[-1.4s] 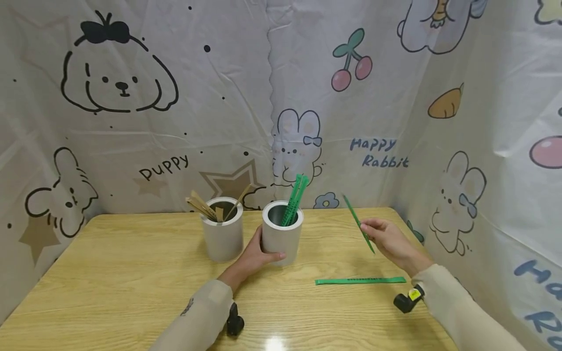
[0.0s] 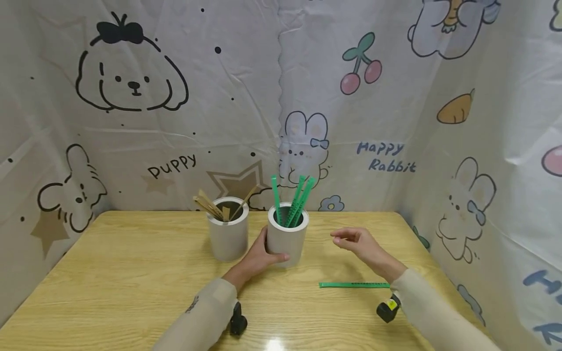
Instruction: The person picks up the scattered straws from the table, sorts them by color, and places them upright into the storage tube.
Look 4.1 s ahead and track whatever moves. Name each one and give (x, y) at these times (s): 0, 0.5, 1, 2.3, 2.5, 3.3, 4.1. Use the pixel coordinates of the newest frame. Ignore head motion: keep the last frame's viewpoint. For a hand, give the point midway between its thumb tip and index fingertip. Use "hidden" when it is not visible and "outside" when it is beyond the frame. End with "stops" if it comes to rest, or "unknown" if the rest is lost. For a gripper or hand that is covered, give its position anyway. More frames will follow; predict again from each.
green wrapped straw: (364, 285) (364, 285) (365, 285) (309, 193) (302, 203) stops
right hand: (330, 234) (349, 280) (348, 281) (311, 192) (308, 204) (316, 223) (321, 236)

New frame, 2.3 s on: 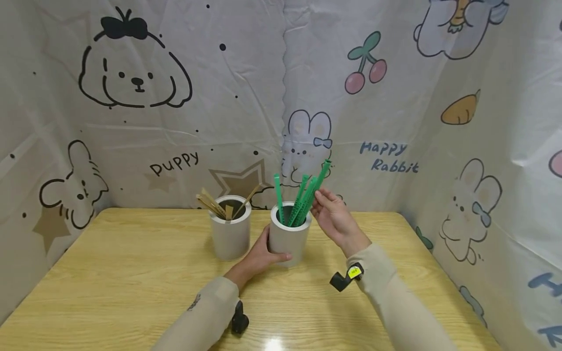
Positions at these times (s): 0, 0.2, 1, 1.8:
green wrapped straw: (313, 192) (305, 202) stops
right hand: (314, 191) (311, 203) (318, 222) (323, 235)

